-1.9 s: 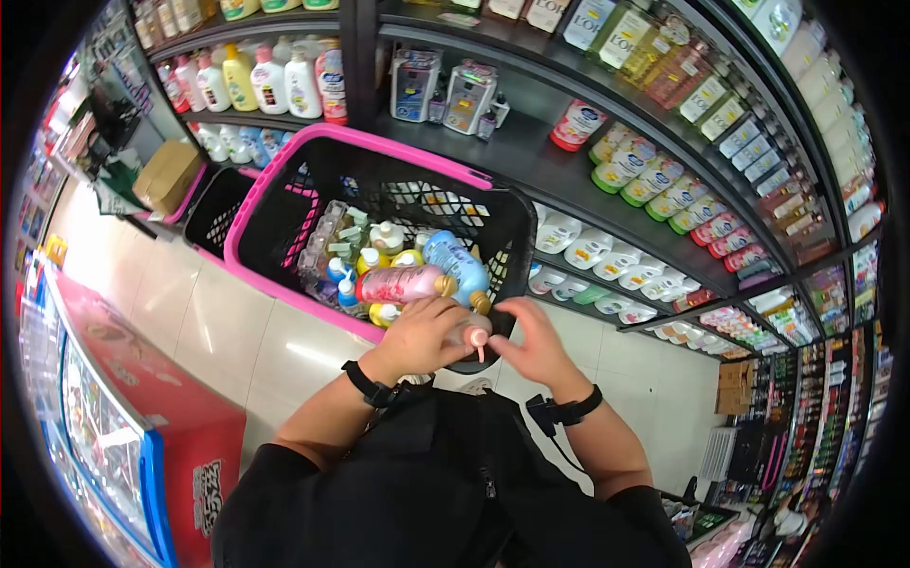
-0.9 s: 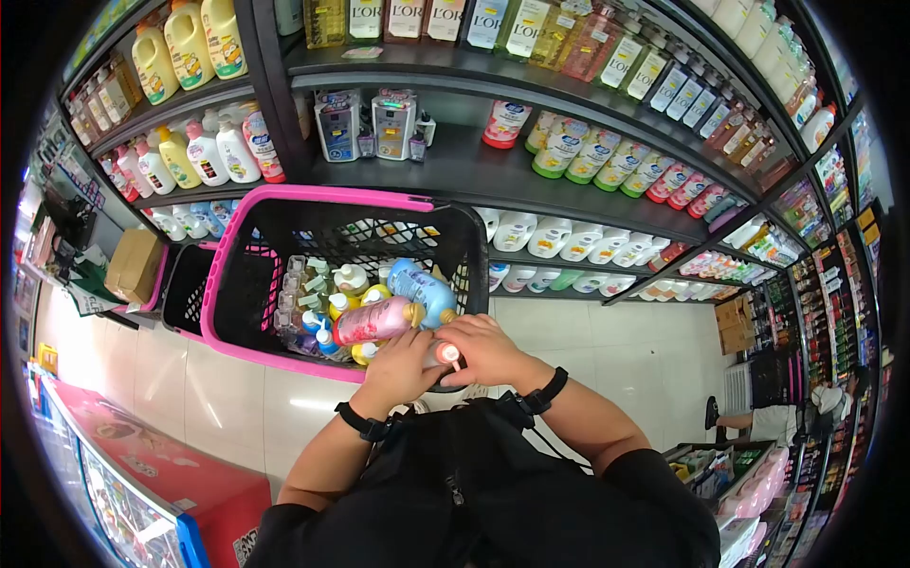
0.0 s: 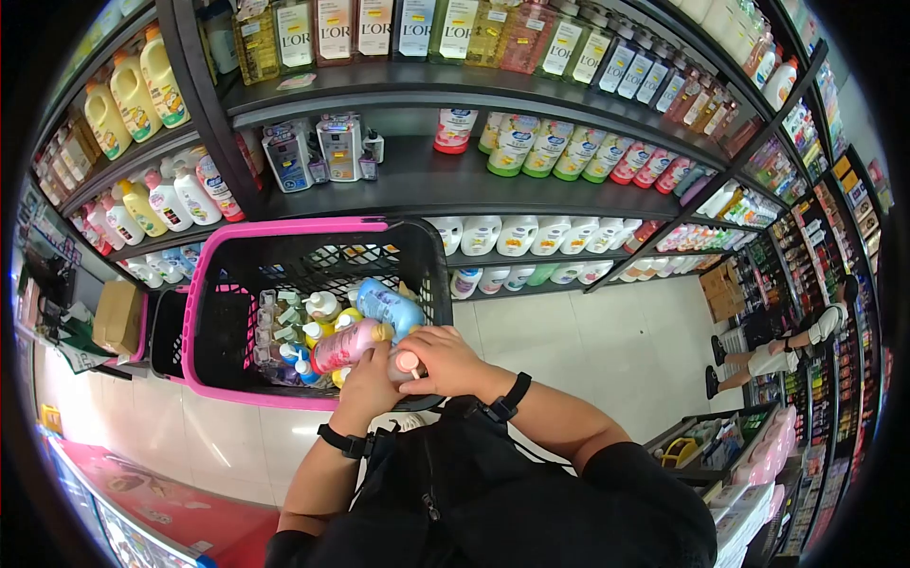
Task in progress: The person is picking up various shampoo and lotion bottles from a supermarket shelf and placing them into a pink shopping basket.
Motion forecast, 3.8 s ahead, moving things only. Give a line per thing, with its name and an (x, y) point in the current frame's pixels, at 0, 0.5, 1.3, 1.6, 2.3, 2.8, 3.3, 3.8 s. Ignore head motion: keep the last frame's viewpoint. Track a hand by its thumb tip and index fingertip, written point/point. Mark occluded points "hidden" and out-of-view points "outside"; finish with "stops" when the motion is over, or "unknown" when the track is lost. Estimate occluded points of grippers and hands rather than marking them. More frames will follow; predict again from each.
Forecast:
pale peach pump bottle: (402, 366) (404, 367) (404, 365) (407, 365) (409, 368) (409, 369) (402, 350) (587, 285)
left hand: (408, 388)/(388, 341) (412, 386)/(388, 344) (409, 385)/(386, 334) (408, 384)/(391, 333) (413, 384)/(398, 341) (417, 385)/(398, 348) (419, 372)/(410, 338) (583, 289)/(533, 247)
right hand: (409, 390)/(402, 349) (409, 389)/(403, 350) (409, 388)/(408, 350) (418, 393)/(410, 350) (424, 385)/(413, 354) (423, 384)/(411, 355) (416, 368)/(404, 328) (609, 308)/(603, 255)

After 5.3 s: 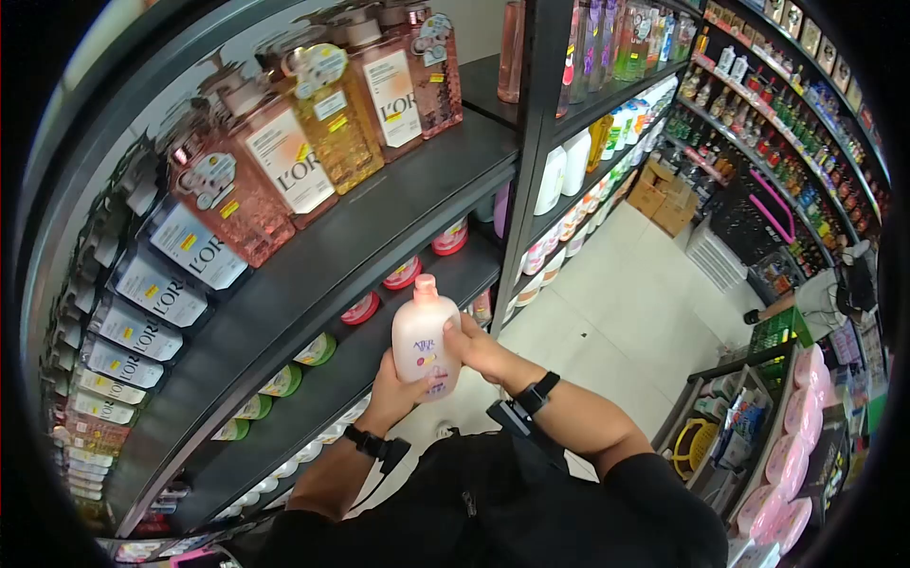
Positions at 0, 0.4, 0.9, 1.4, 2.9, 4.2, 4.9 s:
pale peach pump bottle: (427, 344) (455, 280) (455, 254) (482, 240) stops
left hand: (433, 381)/(414, 349) (467, 315)/(438, 288) (468, 285)/(443, 257) (487, 269)/(461, 244) (459, 526)/(457, 534) outside outside
right hand: (446, 325)/(439, 320) (471, 267)/(461, 258) (473, 260)/(469, 243) (623, 367)/(625, 368) (557, 361)/(563, 362) (303, 513)/(305, 509) (417, 502)/(423, 504)

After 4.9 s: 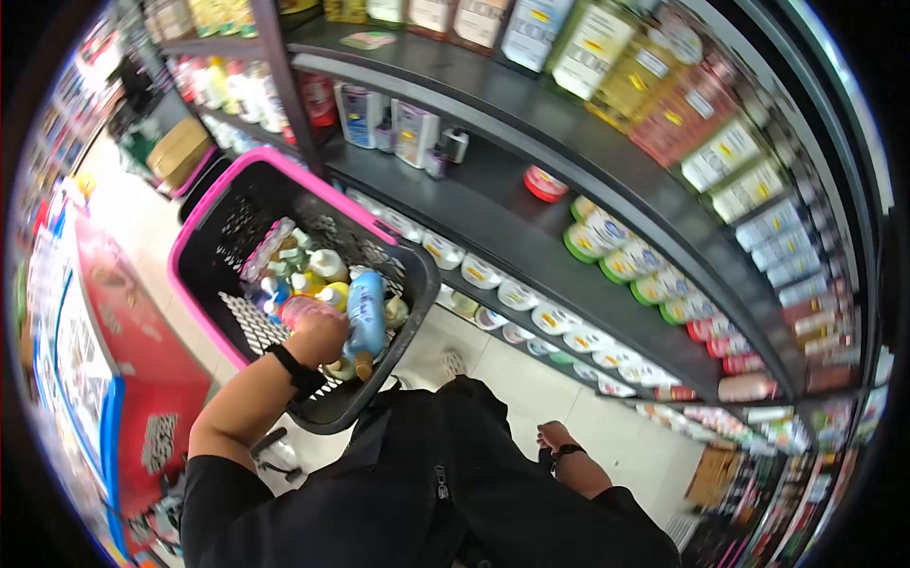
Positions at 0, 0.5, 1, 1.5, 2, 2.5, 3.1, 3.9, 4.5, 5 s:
pink floral bottle with gold pump: (301, 314) (304, 312) (294, 299) (305, 306) (274, 310) (531, 487) (692, 509) (733, 421) (749, 382) (745, 377)
left hand: (332, 343)/(332, 334) (324, 306)/(316, 301) (293, 267)/(281, 262) (306, 276)/(289, 262) (245, 284)/(226, 288) (509, 491)/(495, 487) (690, 507)/(696, 489) (722, 399)/(722, 371) (727, 394)/(732, 375) (717, 387)/(722, 359)
right hand: (538, 429)/(538, 435) (531, 438)/(529, 443) (521, 441)/(519, 445) (517, 460)/(514, 468) (531, 468)/(529, 470) (579, 452)/(585, 438) (652, 515)/(677, 488) (717, 425)/(725, 405) (739, 384)/(744, 366) (740, 385)/(749, 367)

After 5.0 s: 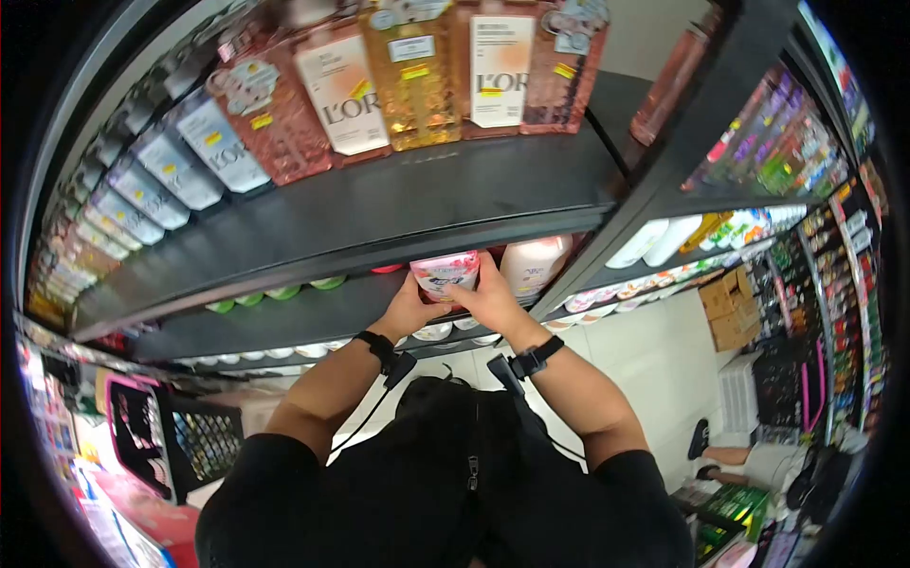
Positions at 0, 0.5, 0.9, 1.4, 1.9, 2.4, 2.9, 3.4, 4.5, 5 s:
left hand: (451, 307)/(437, 264) (453, 307)/(436, 273) (454, 308)/(437, 272) (403, 380)/(393, 357) (323, 529)/(322, 531) outside (276, 541)/(284, 544) (144, 480)/(142, 477) (187, 438)/(180, 432) (168, 430)/(182, 434)
right hand: (449, 289)/(465, 246) (571, 431)/(572, 433) (569, 468)/(569, 473) (546, 430)/(547, 434) (468, 411)/(472, 415) (321, 431)/(325, 421) (311, 413)/(315, 411) (267, 405)/(268, 404) (297, 435)/(297, 438) (310, 437)/(315, 440)

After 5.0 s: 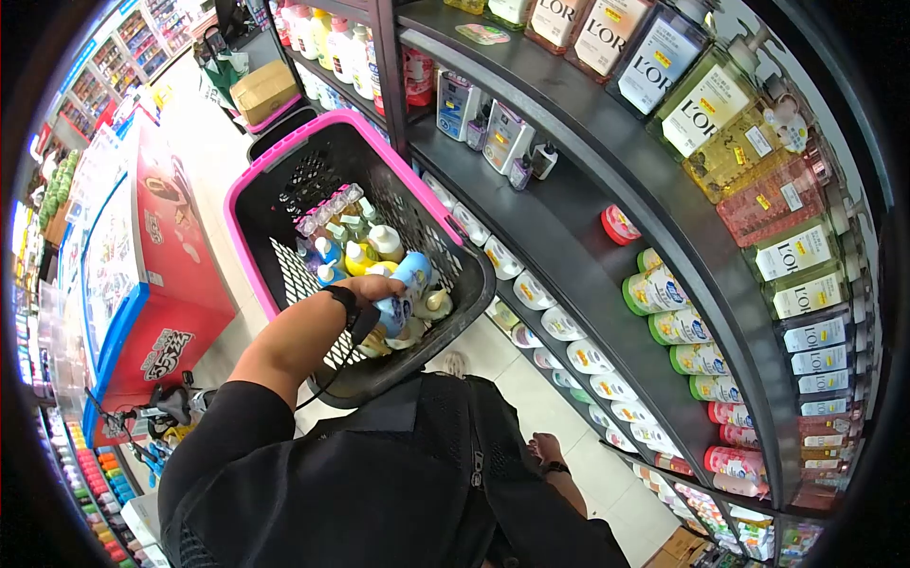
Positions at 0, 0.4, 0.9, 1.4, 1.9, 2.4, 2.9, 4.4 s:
blue floral bottle with gold pump: (402, 293) (369, 286) (376, 342) (497, 411) (615, 463) (663, 514) (689, 499) (717, 438)
left hand: (406, 294)/(406, 304) (363, 289)/(373, 292) (332, 366)/(376, 325) (386, 376)/(459, 344) (605, 455)/(621, 403) (668, 505)/(691, 473) (687, 485)/(697, 460) (701, 449)/(713, 423)
right hand: (532, 433)/(530, 438) (542, 388)/(544, 387) (417, 323)/(412, 258) (549, 411)/(545, 373) (616, 486)/(619, 452) (643, 528)/(656, 498) (696, 499)/(702, 480) (627, 515)/(626, 514)

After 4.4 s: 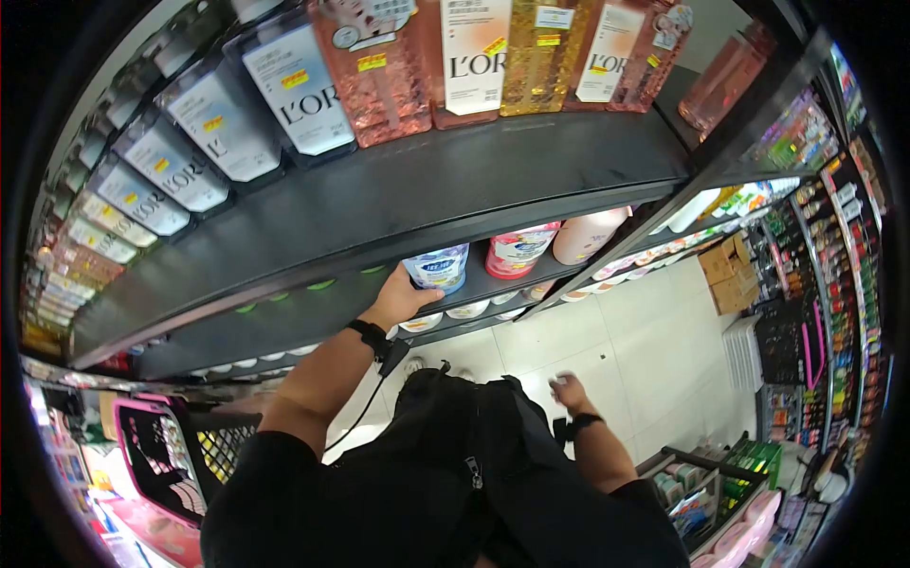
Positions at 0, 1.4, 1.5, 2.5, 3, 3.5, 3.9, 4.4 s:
left hand: (441, 295)/(425, 257) (447, 295)/(427, 253) (447, 295)/(427, 253) (345, 515)/(344, 519) (368, 562)/(375, 566) (337, 546)/(346, 547) (322, 547)/(331, 548) (344, 551)/(353, 551)
right hand: (546, 384)/(552, 378) (556, 426)/(561, 433) (555, 423)/(559, 430) (486, 398)/(491, 400) (353, 428)/(355, 424) (170, 486)/(165, 482) (206, 474)/(204, 470) (217, 472)/(208, 464)

